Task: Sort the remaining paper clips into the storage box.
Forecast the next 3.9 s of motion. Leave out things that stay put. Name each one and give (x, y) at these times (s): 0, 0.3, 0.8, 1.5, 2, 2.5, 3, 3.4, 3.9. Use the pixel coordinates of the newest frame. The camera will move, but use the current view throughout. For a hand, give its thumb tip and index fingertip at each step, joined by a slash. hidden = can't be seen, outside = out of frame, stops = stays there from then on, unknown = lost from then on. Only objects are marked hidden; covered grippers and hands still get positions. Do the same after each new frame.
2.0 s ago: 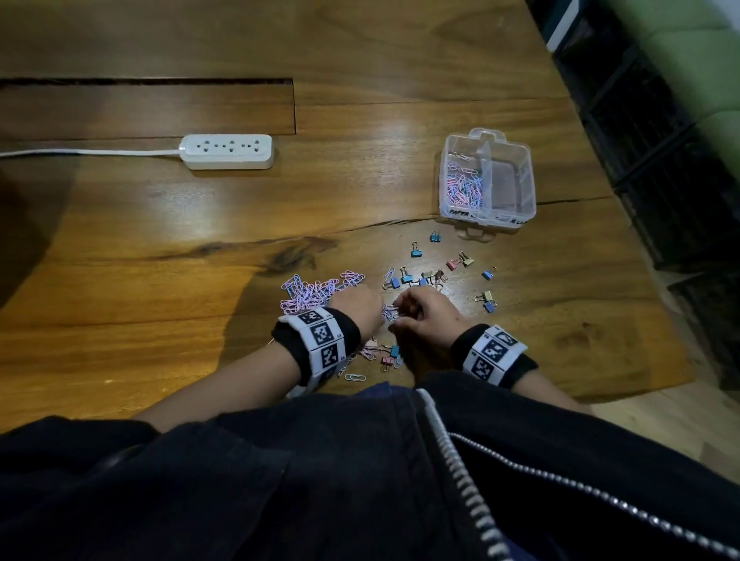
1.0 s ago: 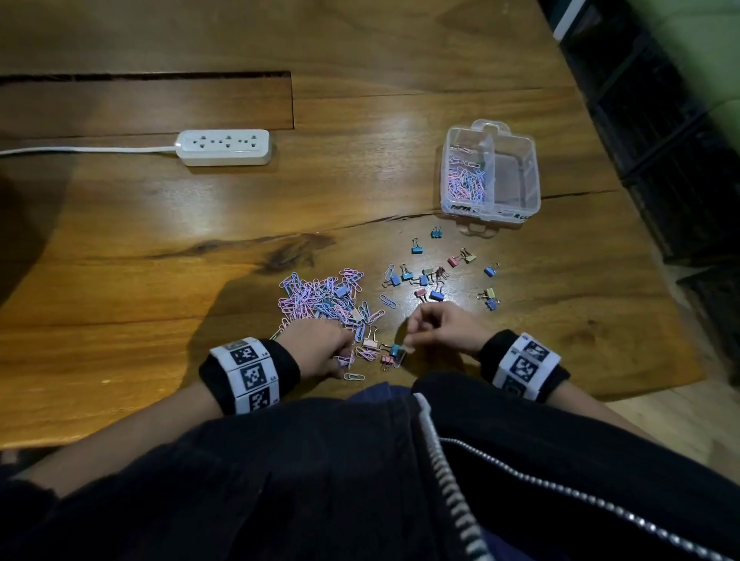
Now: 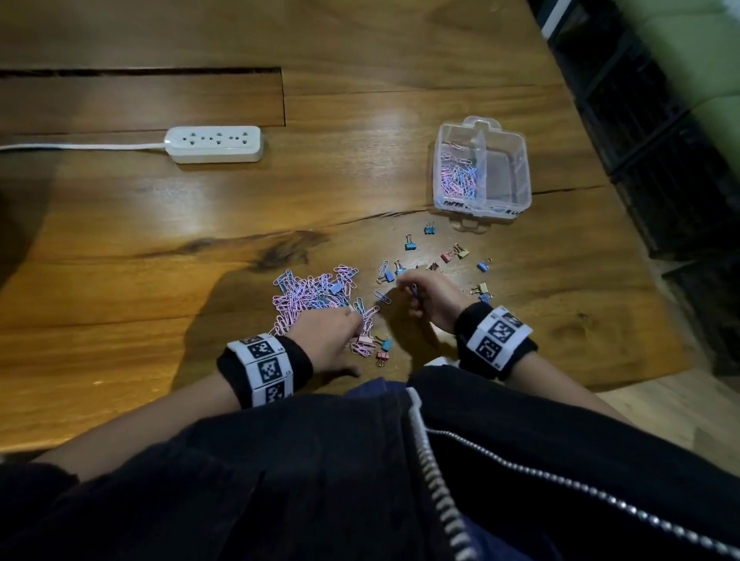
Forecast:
small bunch of paper clips: (413, 290) (415, 289) (418, 287) (423, 284) (423, 283) (424, 282) (424, 282) (388, 265) (374, 280)
left hand: (370, 366)/(359, 327) (375, 330)/(362, 321) (340, 300)/(339, 303) (363, 326)/(356, 317) (353, 273)/(351, 286) (356, 249)/(362, 258) (373, 278)/(331, 255) (370, 285)/(350, 275) (347, 251)/(342, 258)
right hand: (395, 279)/(401, 288) (367, 326)/(373, 309) (363, 311)/(369, 301) (407, 289)/(408, 288) (374, 293)/(387, 293) (401, 277)/(398, 274) (433, 290)/(418, 287) (397, 264)/(386, 262) (374, 288)/(372, 272)

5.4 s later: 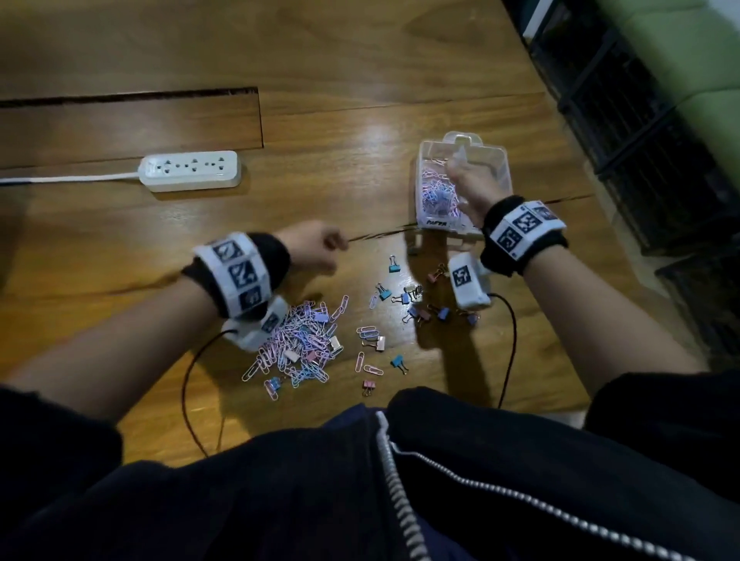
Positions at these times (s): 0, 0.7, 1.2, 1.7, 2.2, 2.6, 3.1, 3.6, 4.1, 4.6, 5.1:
pile of pastel paper clips: (299, 344) (299, 344) (320, 351) (317, 352) (317, 352) (324, 338) (316, 356) (312, 367) (283, 411) stops
handful of pastel paper clips: hidden hidden hidden (317, 314) (311, 316) (310, 319) (308, 323) (328, 343) (331, 335) (334, 325) (327, 318)
bunch of pink paper clips: hidden hidden hidden hidden (369, 314) (395, 308) (385, 308) (375, 307) (396, 323) (363, 359) (379, 335)
blue binder clip: (320, 317) (320, 317) (350, 320) (334, 351) stops
left hand: (340, 263)/(349, 245) (326, 331)/(331, 281) (337, 325)/(339, 309) (322, 299)/(332, 300) (337, 321)/(317, 326) (361, 346)/(331, 329) (326, 288)/(320, 312) (351, 356)/(331, 334) (349, 340)/(335, 338) (333, 328)/(338, 324) (350, 371)/(332, 331)
right hand: (444, 165)/(434, 169) (382, 326)/(373, 306) (366, 326)/(362, 309) (371, 324)/(364, 318) (376, 317)/(368, 308) (397, 304)/(380, 297) (345, 326)/(365, 313) (372, 306)/(373, 314) (394, 314)/(379, 316) (368, 372)/(360, 362) (366, 364)/(365, 349)

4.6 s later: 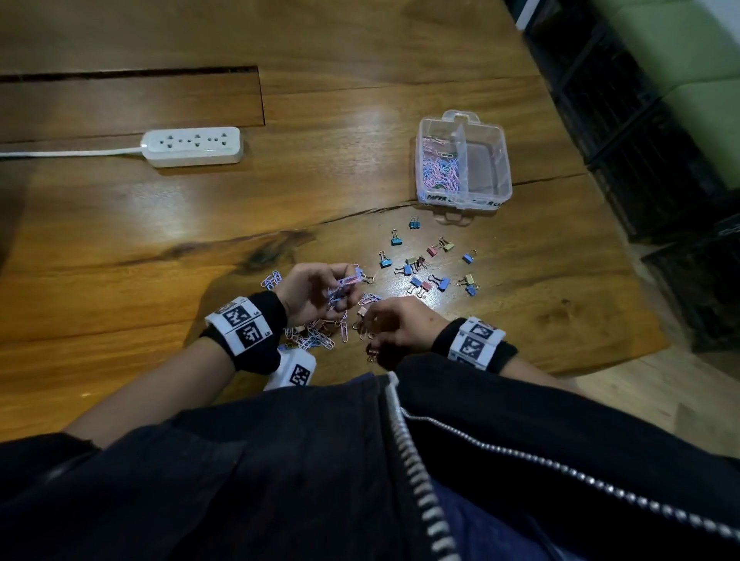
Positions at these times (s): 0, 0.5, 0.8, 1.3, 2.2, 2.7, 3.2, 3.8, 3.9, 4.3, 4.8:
handful of pastel paper clips: (342, 288) (335, 282) (331, 278) (324, 273) (341, 268) hidden hidden hidden hidden (309, 278) (317, 288)
bunch of pink paper clips: (368, 326) (383, 302) (393, 287) (408, 282) hidden hidden (388, 280) (370, 295) (367, 297) (356, 307) (353, 307)
left hand: (342, 290)/(346, 287) (355, 338)/(337, 301) (353, 313)/(340, 309) (330, 254)/(333, 259) (356, 279)/(346, 255) (359, 278)/(348, 285) (359, 265)/(343, 269) (359, 297)/(345, 298) (359, 299)/(342, 303) (319, 274)/(312, 262) (312, 271)/(316, 295)
right hand: (373, 338)/(365, 329) (370, 332)/(369, 319) (393, 285)/(398, 293) (401, 257)/(390, 265) (376, 292)/(379, 287) (381, 296)/(383, 293) (385, 271)/(389, 281) (377, 275)/(383, 280) (376, 268)/(385, 273) (362, 309)/(352, 305) (346, 301)/(353, 301)

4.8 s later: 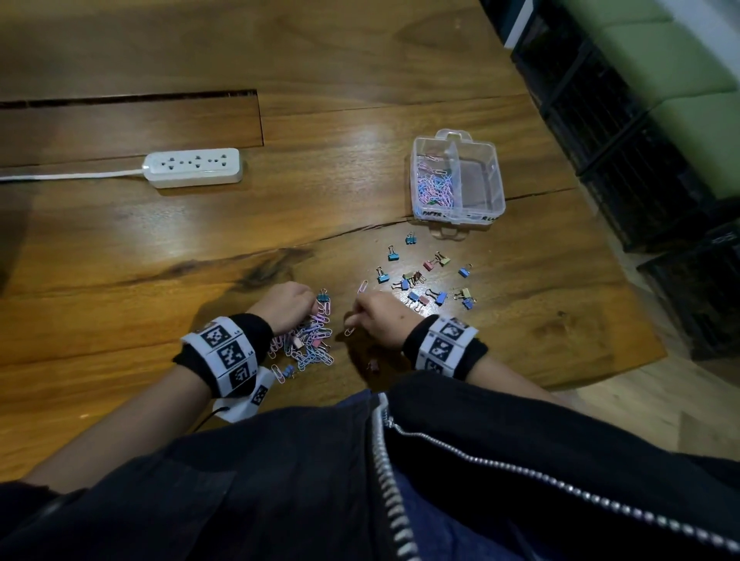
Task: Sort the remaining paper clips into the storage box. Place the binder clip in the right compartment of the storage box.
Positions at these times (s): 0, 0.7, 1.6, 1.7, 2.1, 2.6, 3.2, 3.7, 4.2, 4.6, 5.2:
handful of pastel paper clips: (316, 304) (324, 315) (416, 180) (434, 170) (438, 179) hidden hidden hidden hidden hidden hidden
pale pink binder clip: (298, 341) (298, 341) (298, 341) (298, 341) (298, 341) (298, 341) (298, 341) (311, 317) (321, 296) (320, 264) (320, 264)
small blue binder clip: (288, 370) (288, 370) (288, 370) (288, 370) (288, 370) (288, 370) (288, 370) (288, 370) (288, 370) (286, 378) (336, 278)
left hand: (311, 288)/(315, 312) (335, 324)/(314, 324) (415, 167)/(429, 171) (436, 143)/(453, 158) (439, 161)/(440, 170) (289, 323)/(295, 286) (330, 287)/(333, 277) (313, 349)/(312, 344) (308, 314)/(311, 306) (295, 384)/(291, 369) (339, 300)/(331, 265)
right hand: (345, 317)/(352, 317) (373, 301)/(375, 310) (467, 154)/(450, 162) (486, 167)/(469, 170) (439, 269)/(435, 268) (356, 293)/(357, 280) (372, 301)/(376, 294) (360, 296)/(355, 300) (323, 348)/(320, 338) (332, 336)/(332, 333) (381, 294)/(378, 282)

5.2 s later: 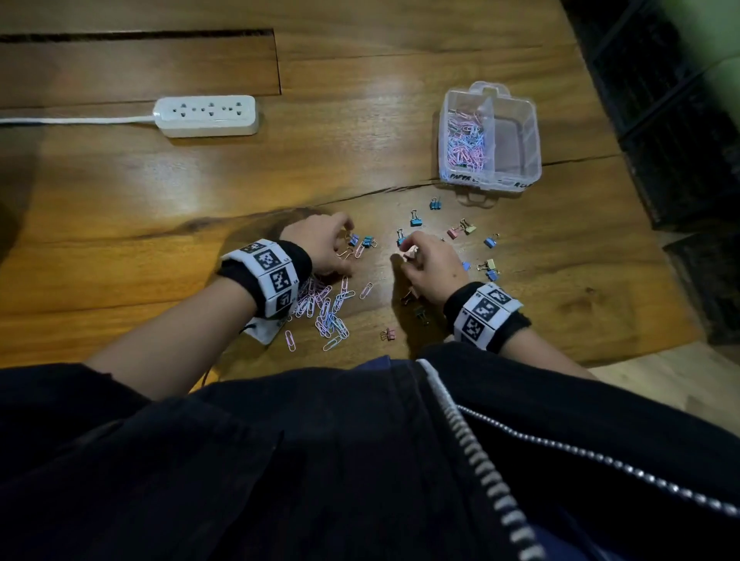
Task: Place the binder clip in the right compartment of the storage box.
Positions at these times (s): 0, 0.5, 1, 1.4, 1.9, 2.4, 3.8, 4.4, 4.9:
pile of pastel paper clips: (320, 307) (320, 307) (320, 307) (320, 307) (320, 307) (320, 307) (333, 304) (342, 300) (342, 300)
handful of pink and white paper clips: hidden hidden hidden (325, 279) (307, 271) hidden (323, 290) hidden hidden
left hand: (358, 265)/(350, 228) (311, 253)/(315, 232) (331, 300)/(331, 280) (334, 284)/(333, 277) (320, 247)/(325, 254) (352, 289)/(338, 277) (326, 282)/(317, 298) (318, 259)/(329, 269) (359, 296)/(345, 282)
right hand: (403, 260)/(399, 248) (375, 282)/(368, 276) (374, 290)/(384, 263) (383, 277)/(393, 273) (374, 285)/(363, 290) (363, 299)/(385, 295) (348, 305)/(346, 283) (380, 271)/(391, 270) (424, 236)/(415, 242)

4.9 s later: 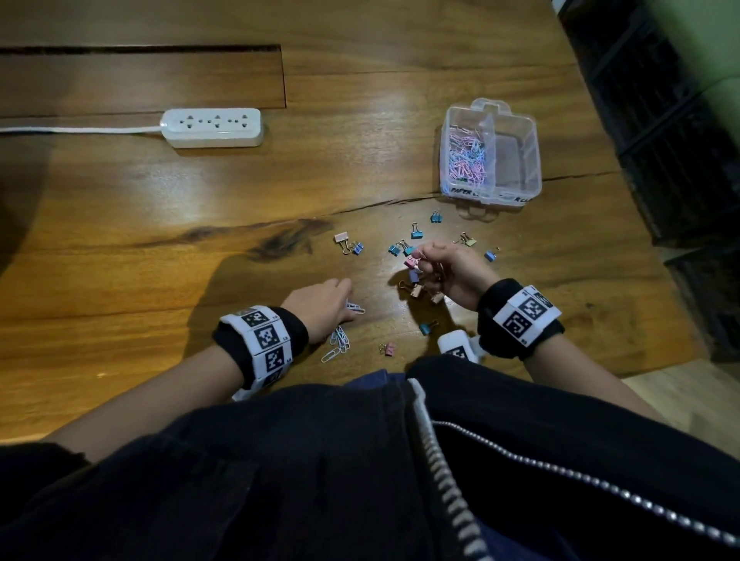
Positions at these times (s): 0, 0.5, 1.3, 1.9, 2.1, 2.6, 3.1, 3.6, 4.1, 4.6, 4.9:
handful of pink and white paper clips: hidden (328, 284) hidden hidden (337, 295) (316, 276) (276, 288) (267, 325) (254, 314) (278, 332) hidden
left hand: (359, 308)/(344, 293) (348, 276)/(338, 272) (368, 277)/(350, 287) (360, 322)/(348, 315) (361, 297)/(344, 305) (344, 259)/(325, 275) (297, 269)/(292, 280) (268, 308)/(279, 324) (262, 296)/(275, 302) (304, 346)/(273, 325) (304, 321)/(290, 323)
right hand: (424, 249)/(415, 255) (458, 252)/(459, 252) (424, 355)/(420, 340) (428, 342)/(426, 337) (436, 323)/(434, 324) (428, 340)/(438, 335) (428, 301)/(433, 297) (367, 265)/(366, 271) (342, 286)/(351, 296) (345, 305)/(355, 294) (382, 280)/(386, 284)

